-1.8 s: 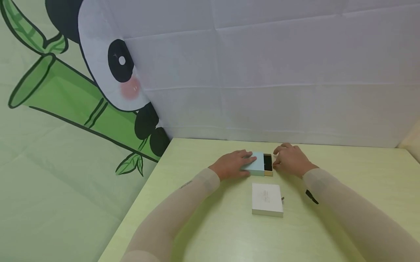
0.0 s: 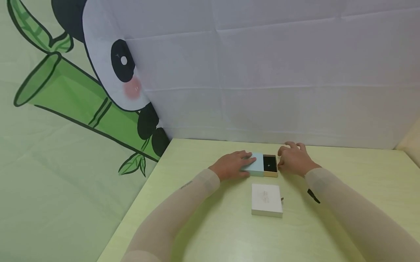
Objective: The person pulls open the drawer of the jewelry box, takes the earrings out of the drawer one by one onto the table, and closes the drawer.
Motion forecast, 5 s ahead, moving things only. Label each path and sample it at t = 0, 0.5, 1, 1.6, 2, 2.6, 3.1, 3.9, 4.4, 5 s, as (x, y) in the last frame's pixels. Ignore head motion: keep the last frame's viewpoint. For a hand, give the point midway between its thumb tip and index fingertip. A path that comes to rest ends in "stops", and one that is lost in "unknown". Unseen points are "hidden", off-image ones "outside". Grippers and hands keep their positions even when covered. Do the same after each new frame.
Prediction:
tan drawer of the light blue jewelry box: (270, 165) (272, 161) (274, 157) (275, 155) (274, 157) (271, 158) (270, 163) (271, 164) (272, 159) (274, 159)
right hand: (272, 168) (275, 164) (277, 161) (277, 158) (277, 160) (273, 161) (275, 166) (275, 167) (277, 162) (279, 161)

